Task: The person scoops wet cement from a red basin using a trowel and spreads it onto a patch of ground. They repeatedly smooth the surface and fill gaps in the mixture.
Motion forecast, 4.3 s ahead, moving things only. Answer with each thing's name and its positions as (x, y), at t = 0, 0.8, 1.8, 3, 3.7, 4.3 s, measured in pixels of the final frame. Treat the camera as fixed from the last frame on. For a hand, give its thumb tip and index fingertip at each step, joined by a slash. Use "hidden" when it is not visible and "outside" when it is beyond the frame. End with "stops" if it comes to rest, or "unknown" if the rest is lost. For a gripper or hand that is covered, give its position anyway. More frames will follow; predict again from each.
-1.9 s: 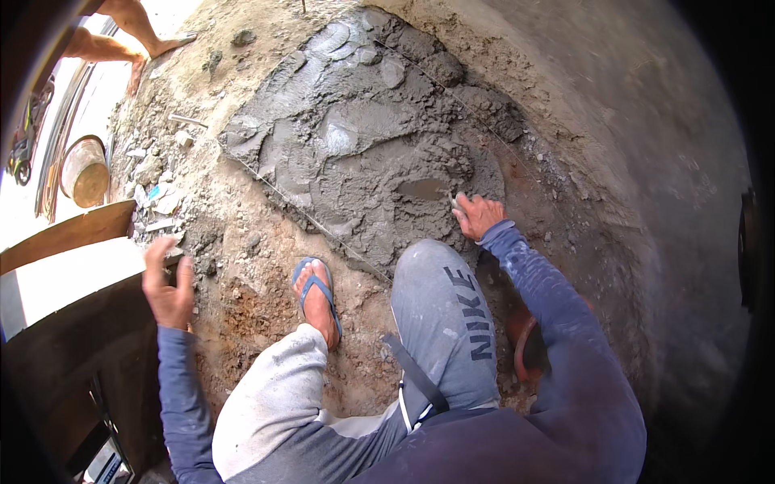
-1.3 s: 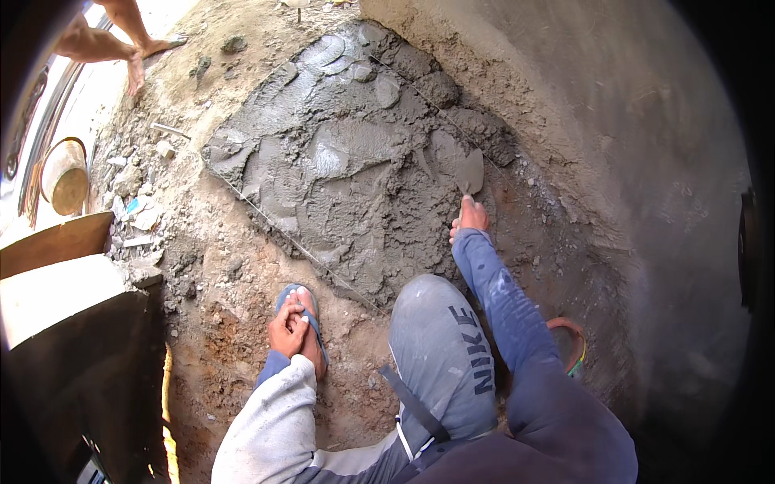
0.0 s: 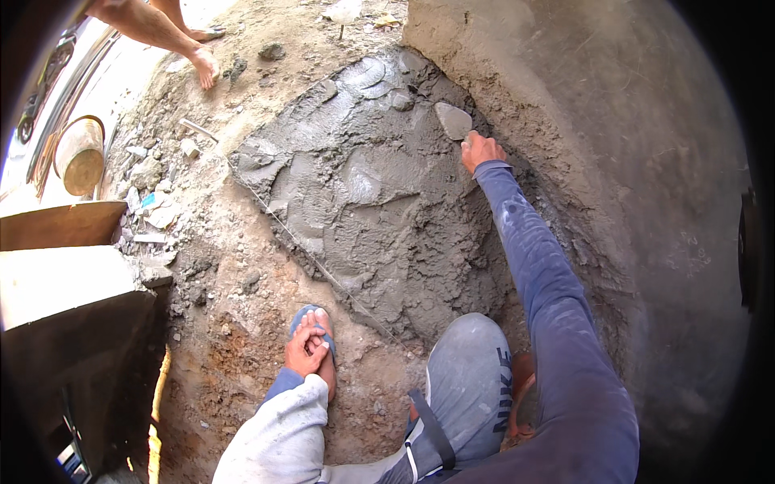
metal masonry trowel: (455, 123) (446, 101) (494, 158) (520, 183) (460, 145) (433, 302)
right hand: (469, 146)/(478, 142) (449, 111)/(455, 109) (505, 177)/(500, 180) (532, 196)/(536, 193) (467, 151)/(464, 155) (475, 321)/(469, 306)

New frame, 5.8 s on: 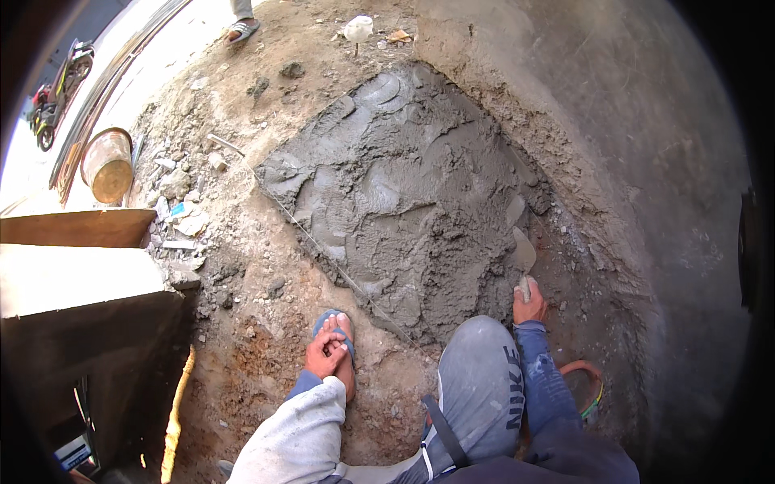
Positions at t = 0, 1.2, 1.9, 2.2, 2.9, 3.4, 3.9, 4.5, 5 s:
metal masonry trowel: (523, 257) (520, 212) (496, 295) (504, 299) (469, 332) (480, 251) (453, 70) (432, 82) (419, 84)
left hand: (344, 349)/(341, 341) (341, 347)/(339, 339) (349, 334)/(347, 335) (366, 324)/(365, 324) (361, 314)/(359, 314) (361, 329)/(359, 326) (348, 354)/(348, 352) (331, 360)/(331, 358) (327, 358)/(326, 355)
right hand: (521, 292)/(532, 278) (536, 231)/(530, 232) (515, 325)/(515, 310) (527, 325)/(526, 310) (492, 343)/(495, 329) (505, 276)/(499, 265) (472, 96)/(476, 78) (443, 92)/(446, 93) (433, 91)/(433, 97)

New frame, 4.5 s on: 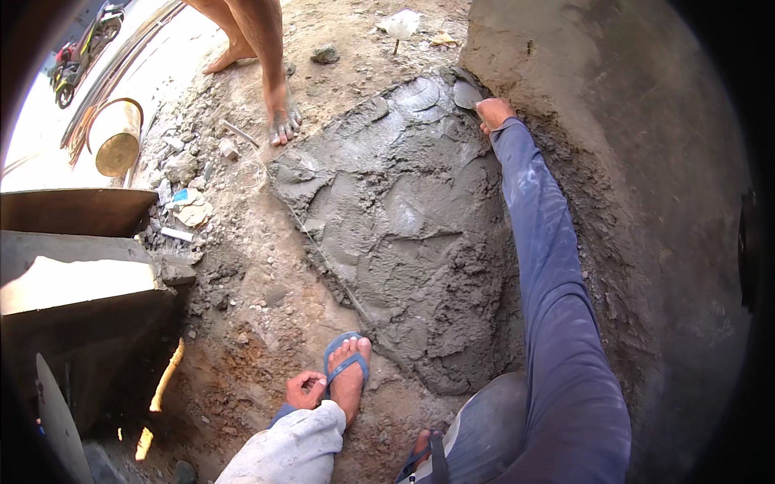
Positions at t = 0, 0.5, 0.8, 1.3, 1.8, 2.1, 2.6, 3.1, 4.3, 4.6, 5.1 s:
metal masonry trowel: (467, 97) (454, 97) (466, 86) (457, 83) (440, 85) (427, 88) (411, 103) (403, 113) (525, 250) (511, 277) (418, 156)
left hand: (323, 382)/(324, 379) (319, 380)/(319, 377) (324, 377)/(325, 373) (324, 378)/(324, 375) (327, 380)/(328, 377) (323, 385)/(324, 382) (328, 383)/(329, 379) (329, 383)/(330, 380) (344, 369)/(345, 367) (348, 371)/(349, 368) (353, 372)/(353, 369)
right hand: (479, 110)/(480, 110) (469, 107)/(468, 113) (476, 106)/(477, 103) (468, 92)/(470, 95) (458, 93)/(460, 102) (445, 93)/(448, 101) (429, 111)/(425, 118) (422, 130)/(424, 122) (534, 293)/(541, 278) (520, 308)/(527, 294) (448, 179)/(448, 164)

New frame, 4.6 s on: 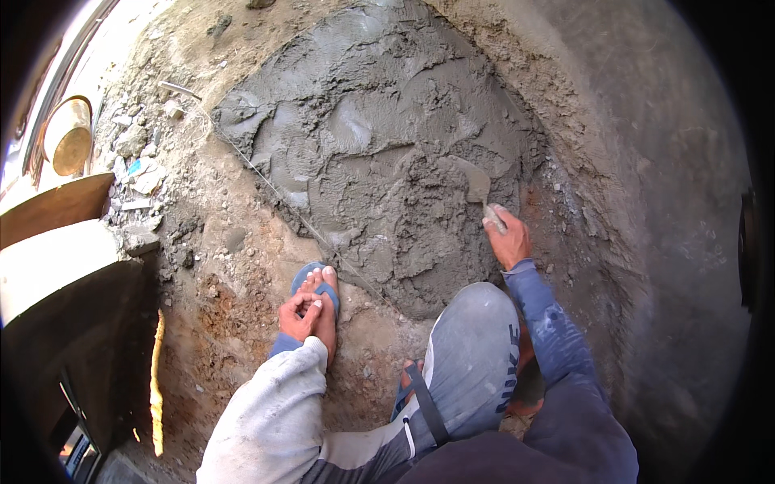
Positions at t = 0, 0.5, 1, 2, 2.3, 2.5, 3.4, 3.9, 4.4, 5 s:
metal masonry trowel: (478, 188) (362, 70) (315, 53) (331, 42) (341, 36) (349, 41) (445, 274) (336, 107) (259, 108) (265, 95)
right hand: (491, 220)/(497, 205) (395, 88)/(395, 75) (333, 69)/(334, 78) (362, 48)/(360, 41) (349, 50)/(349, 55) (369, 56)/(374, 54) (469, 288)/(470, 276) (380, 122)/(375, 107) (282, 118)/(286, 125) (280, 102)/(286, 110)

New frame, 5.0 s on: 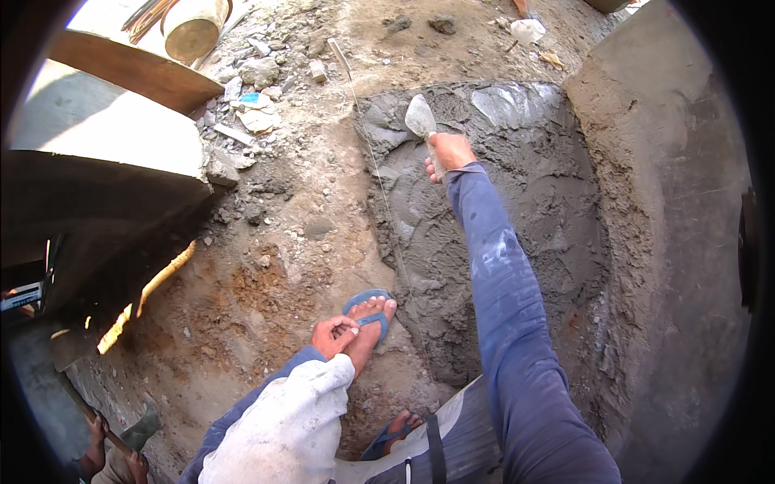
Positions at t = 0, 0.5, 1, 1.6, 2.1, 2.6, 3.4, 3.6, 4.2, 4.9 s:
metal masonry trowel: (421, 121) (397, 120) (467, 112) (382, 118) (413, 170) (469, 167) (464, 172) (414, 182) (426, 238) (534, 235)
right hand: (434, 136)/(430, 145) (407, 135)/(406, 145) (476, 127)/(474, 132) (402, 134)/(403, 143) (444, 169)/(451, 181) (483, 190)/(484, 201) (481, 198)/(475, 205) (446, 191)/(443, 199) (454, 254)/(461, 252) (530, 266)/(542, 256)

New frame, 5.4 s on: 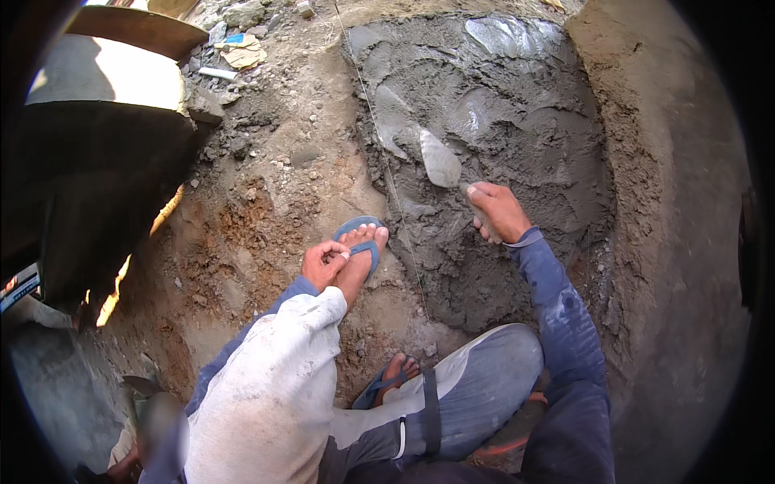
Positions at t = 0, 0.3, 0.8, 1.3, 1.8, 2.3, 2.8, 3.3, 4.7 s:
metal masonry trowel: (442, 165) (442, 168) (448, 228) (462, 248) (453, 246) (492, 240) (534, 182) (505, 121) (528, 465)
left hand: (346, 256)/(348, 254) (342, 257)/(344, 254) (335, 256)/(337, 253) (336, 258)/(338, 255) (332, 259)/(334, 256) (333, 258)/(335, 255) (338, 256)/(340, 253) (342, 254)/(344, 251) (293, 463)/(275, 418)
right hand: (473, 195)/(470, 201) (475, 192)/(477, 198) (486, 239)/(491, 246) (509, 261)/(506, 245) (491, 266)/(492, 261) (520, 274)/(526, 261) (547, 216)/(553, 213) (514, 140)/(504, 150) outside

